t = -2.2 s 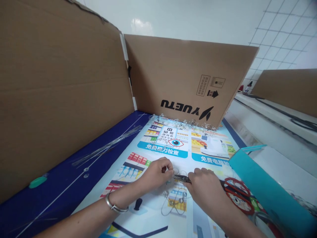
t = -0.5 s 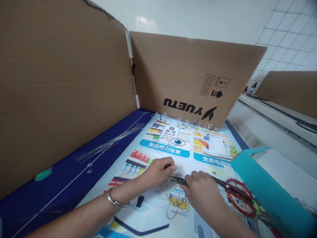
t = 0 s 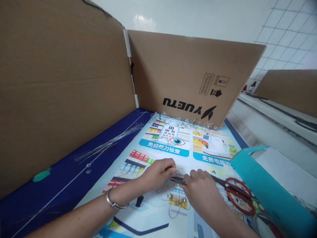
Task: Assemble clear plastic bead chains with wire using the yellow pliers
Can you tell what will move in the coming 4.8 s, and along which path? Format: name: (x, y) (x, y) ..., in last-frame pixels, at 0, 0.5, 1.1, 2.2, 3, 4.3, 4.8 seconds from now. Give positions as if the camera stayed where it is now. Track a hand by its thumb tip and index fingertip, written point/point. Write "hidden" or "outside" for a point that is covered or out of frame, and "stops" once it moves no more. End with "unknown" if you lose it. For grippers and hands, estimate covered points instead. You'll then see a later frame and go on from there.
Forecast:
yellow-handled pliers: (180, 180) (180, 180) (181, 181) (182, 179) (190, 177) (187, 181) (187, 181)
looped wire chain with clear beads: (174, 197) (176, 198) (176, 198) (174, 194) (181, 195) (184, 201) (184, 201)
left hand: (174, 169)/(173, 174) (175, 170)/(174, 176) (177, 174)/(176, 180) (173, 170)/(172, 174) (175, 173)/(177, 176) (173, 178)/(179, 184) (173, 178)/(178, 184)
right hand: (184, 184)/(188, 184) (184, 184)/(188, 185) (185, 186)/(189, 186) (186, 185)/(190, 185) (192, 180)/(197, 182) (191, 185)/(196, 185) (191, 185)/(195, 185)

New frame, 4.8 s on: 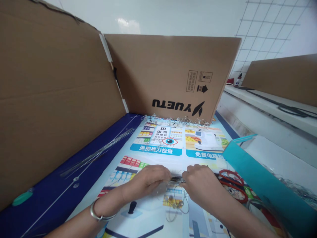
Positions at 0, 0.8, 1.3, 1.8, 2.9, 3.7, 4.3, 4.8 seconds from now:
yellow-handled pliers: (179, 179) (181, 177) (180, 181) (180, 182) (188, 185) stops
looped wire chain with clear beads: (175, 200) (175, 196) (171, 201) (167, 203) (166, 201) (168, 206) (165, 206) (165, 206)
left hand: (163, 179)/(169, 184) (162, 175)/(169, 181) (164, 179)/(171, 183) (163, 178)/(170, 183) (165, 177)/(167, 180) (169, 183)/(171, 185) stops
right hand: (182, 183)/(187, 182) (186, 179)/(191, 181) (186, 183)/(190, 185) (183, 185)/(189, 185) (190, 188)/(196, 187) (190, 189)/(194, 188) stops

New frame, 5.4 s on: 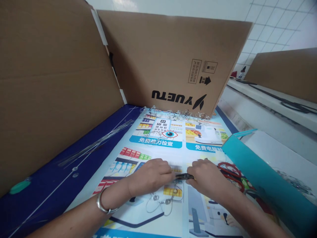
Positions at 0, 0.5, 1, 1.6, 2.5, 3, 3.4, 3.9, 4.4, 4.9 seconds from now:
yellow-handled pliers: (186, 177) (185, 174) (182, 165) (181, 168) stops
looped wire chain with clear beads: (165, 194) (166, 193) (163, 183) (162, 183) (166, 184) (165, 184) (165, 184) (165, 185) (165, 186) (165, 183)
left hand: (171, 178)/(174, 179) (169, 174)/(171, 177) (165, 161)/(167, 165) (164, 161)/(166, 164) (165, 166)/(168, 169) (165, 166)/(168, 169) (165, 167)/(168, 169) (165, 169)/(169, 171) (165, 169)/(168, 173) (165, 165)/(168, 168)
right hand: (189, 180)/(193, 178) (188, 177)/(192, 177) (182, 168)/(181, 163) (183, 170)/(183, 167) (185, 170)/(184, 168) (185, 170)/(184, 169) (185, 171)/(185, 172) (184, 172)/(185, 173) (183, 174)/(186, 176) (183, 172)/(186, 173)

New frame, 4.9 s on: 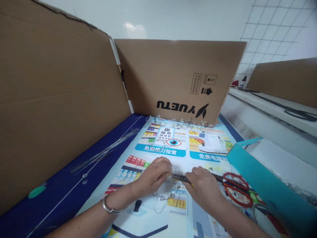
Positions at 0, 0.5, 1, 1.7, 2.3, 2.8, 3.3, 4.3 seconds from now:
yellow-handled pliers: (183, 178) (182, 178) (183, 177) (183, 177) (183, 178) (182, 178) (182, 178) (192, 165)
looped wire chain with clear beads: (168, 193) (167, 191) (169, 190) (170, 191) (170, 192) (169, 192) (169, 192) (169, 186)
right hand: (186, 181)/(189, 183) (188, 181)/(190, 181) (189, 180)/(190, 180) (190, 181)/(190, 182) (189, 182)/(190, 183) (190, 181)/(190, 183) (189, 181)/(190, 183) (191, 170)/(187, 168)

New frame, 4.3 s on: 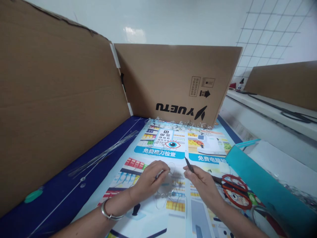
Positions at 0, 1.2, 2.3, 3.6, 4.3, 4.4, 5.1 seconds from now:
yellow-handled pliers: (190, 167) (183, 177) (182, 177) stops
looped wire chain with clear beads: (168, 189) (169, 190) (172, 191) (172, 191) (172, 193) stops
right hand: (190, 172)/(185, 170) (185, 180)/(188, 174) (186, 181)/(188, 179) stops

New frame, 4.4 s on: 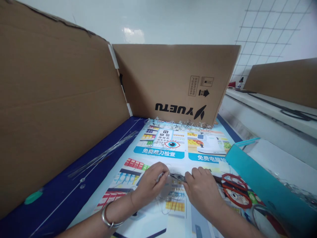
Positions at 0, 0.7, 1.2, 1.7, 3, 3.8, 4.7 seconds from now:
looped wire chain with clear beads: (171, 192) (172, 194) (172, 194) (170, 189) (157, 191) (161, 196) (161, 196)
left hand: (167, 173)/(169, 175) (166, 173)/(168, 176) (167, 173)/(169, 176) (165, 170)/(169, 171) (165, 168)/(166, 171) (132, 168)/(132, 168) (136, 175)/(138, 178)

